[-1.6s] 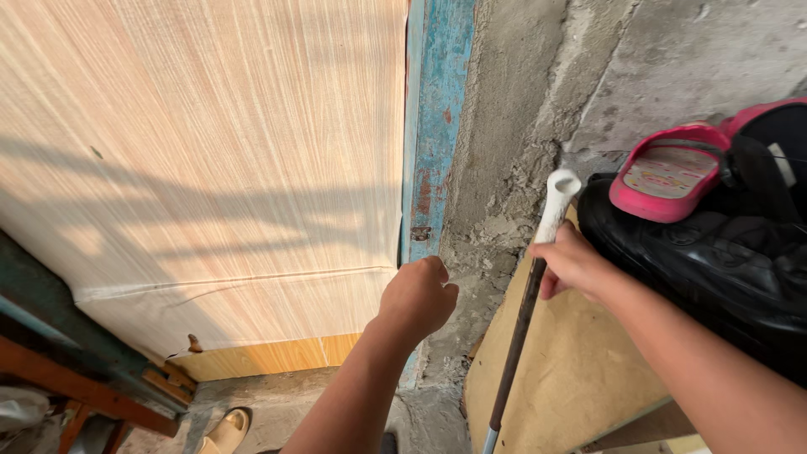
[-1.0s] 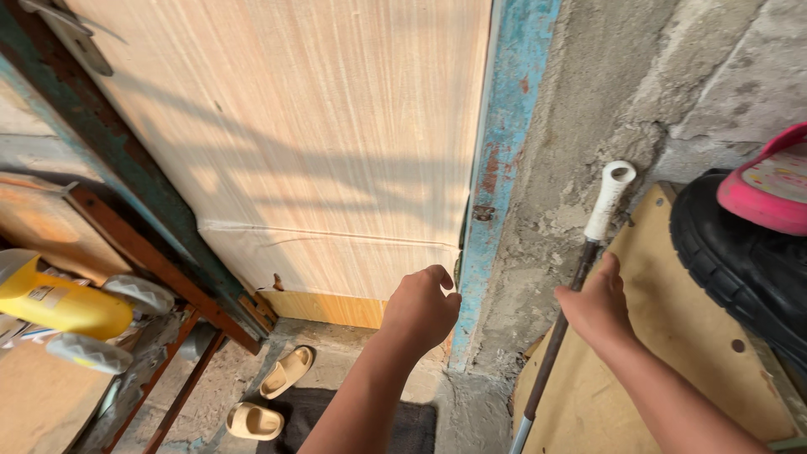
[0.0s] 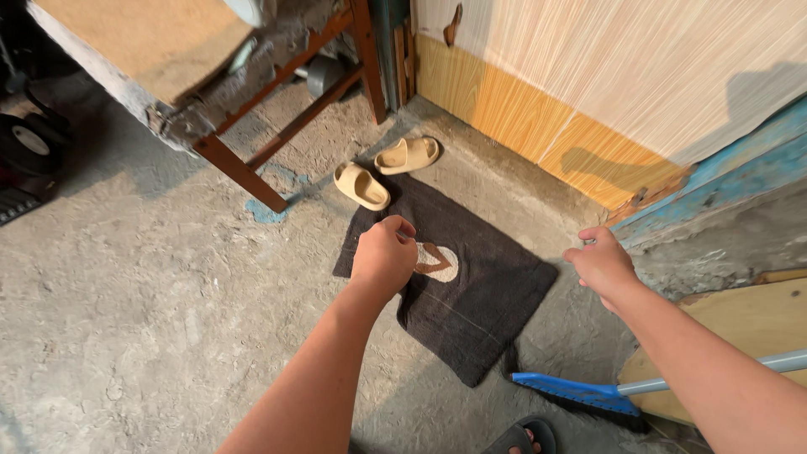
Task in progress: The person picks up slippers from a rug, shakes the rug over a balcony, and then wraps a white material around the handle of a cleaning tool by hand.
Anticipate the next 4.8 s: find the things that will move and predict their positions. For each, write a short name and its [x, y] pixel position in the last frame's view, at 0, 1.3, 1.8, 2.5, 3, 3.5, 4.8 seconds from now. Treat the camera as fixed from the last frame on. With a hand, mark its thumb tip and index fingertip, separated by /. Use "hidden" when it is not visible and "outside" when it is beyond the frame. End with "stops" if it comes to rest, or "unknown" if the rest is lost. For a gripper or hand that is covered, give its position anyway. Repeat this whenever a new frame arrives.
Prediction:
beige slipper: [362, 187] [362, 187] [362, 187] [374, 218] [371, 208] [373, 215] [374, 228]
beige slipper: [407, 155] [407, 155] [407, 155] [407, 155] [407, 155] [413, 206] [428, 237]
dark rug with flip-flop design: [448, 275] [453, 316] [445, 334] stops
left hand: [407, 242]/[409, 236] [385, 353]/[386, 349] [378, 265]/[381, 262] [402, 223]/[394, 195] [399, 217]/[388, 190] [409, 233]/[397, 207] [429, 247]/[431, 250]
right hand: [566, 254]/[582, 235] [450, 287]/[448, 269] [447, 308]/[449, 262] [446, 309]/[442, 263] [446, 307]/[442, 261] [446, 307]/[442, 256] [435, 257]/[452, 257]

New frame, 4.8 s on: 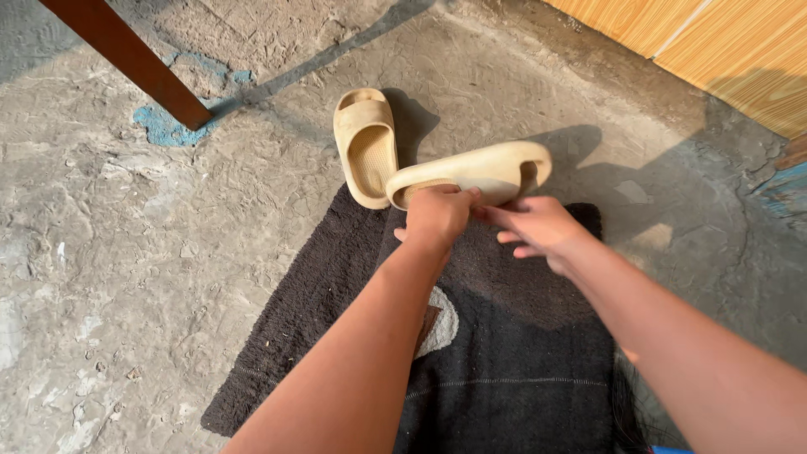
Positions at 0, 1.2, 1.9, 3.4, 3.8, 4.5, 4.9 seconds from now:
beige slipper: [366, 146] [359, 168] [376, 216] hidden hidden outside hidden
beige slipper: [469, 174] [458, 192] [432, 173] hidden hidden hidden hidden
left hand: [478, 192]/[472, 199] [371, 264]/[387, 219] [413, 323]/[430, 295] unknown
right hand: [480, 212]/[498, 216] [432, 224]/[439, 189] [405, 221]/[418, 196] unknown

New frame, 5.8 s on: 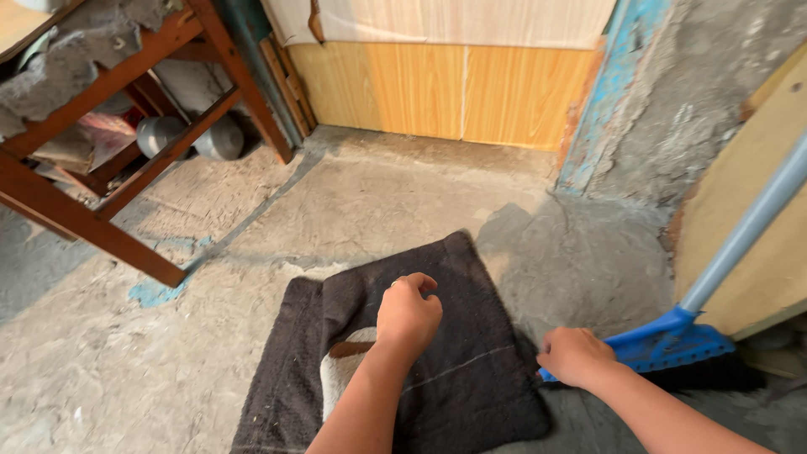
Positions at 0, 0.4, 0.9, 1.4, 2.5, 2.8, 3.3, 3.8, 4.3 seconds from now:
dark rug with flip-flop design: [410, 366] [410, 366] [410, 366] [367, 369] outside outside outside hidden hidden
left hand: [428, 301]/[430, 289] [395, 321]/[401, 310] [404, 329]/[413, 320] [435, 274]/[413, 246] unknown
right hand: [545, 358]/[549, 352] [495, 371]/[502, 354] [485, 354]/[482, 354] [449, 248]/[443, 238] unknown

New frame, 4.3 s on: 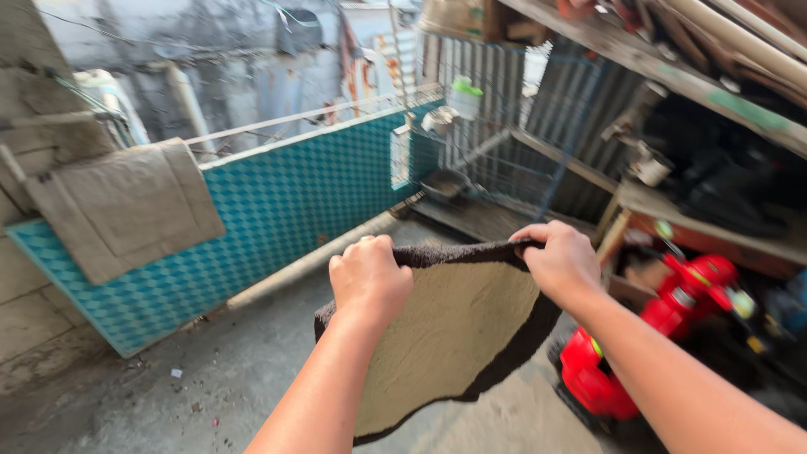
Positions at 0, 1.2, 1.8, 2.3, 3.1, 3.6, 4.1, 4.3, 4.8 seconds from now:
dark rug with flip-flop design: [441, 328] [366, 139] [357, 114] [328, 78] [317, 132] [322, 118] [318, 125] [315, 131] [308, 110]
left hand: [394, 268]/[386, 261] [329, 74]/[321, 70] [320, 54]/[314, 52] [314, 32]/[306, 12] [304, 120]/[306, 117] [285, 78]/[287, 74] [281, 78]/[283, 77] [286, 101]/[288, 101] [272, 58]/[275, 55]
right hand: [521, 246]/[514, 237] [390, 57]/[385, 57] [370, 25]/[363, 21] [350, 25]/[345, 20] [359, 98]/[352, 98] [345, 52]/[342, 51] [341, 63]/[337, 62] [347, 87]/[342, 88] [332, 48]/[331, 48]

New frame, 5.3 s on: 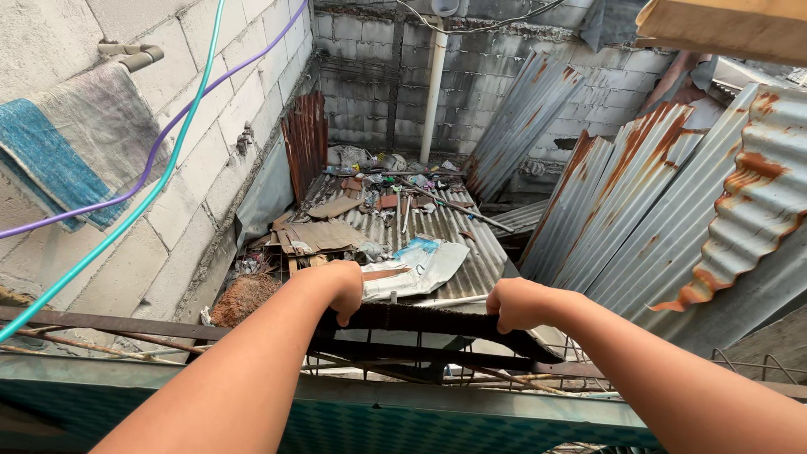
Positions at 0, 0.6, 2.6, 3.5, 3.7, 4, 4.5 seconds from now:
dark rug with flip-flop design: [422, 340] [429, 259] [447, 290] [454, 248] [433, 315] [446, 251] [452, 287]
left hand: [341, 325]/[339, 304] [354, 173]/[367, 163] [353, 324]/[358, 315] [355, 259]/[355, 252] [359, 341]/[353, 336] [355, 217]/[358, 212] [388, 403]/[370, 376]
right hand: [505, 333]/[496, 321] [523, 187]/[520, 181] [543, 336]/[539, 339] [536, 286]/[525, 272] [526, 354]/[515, 336] [543, 190]/[541, 184] [538, 346]/[534, 344]

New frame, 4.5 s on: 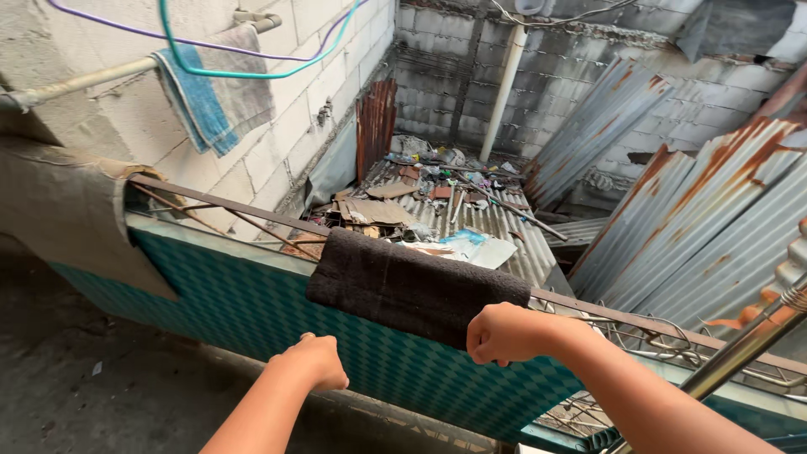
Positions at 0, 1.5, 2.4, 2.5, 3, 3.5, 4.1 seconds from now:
left hand: [334, 380]/[326, 355] outside outside unknown
right hand: [479, 355]/[479, 354] outside outside unknown

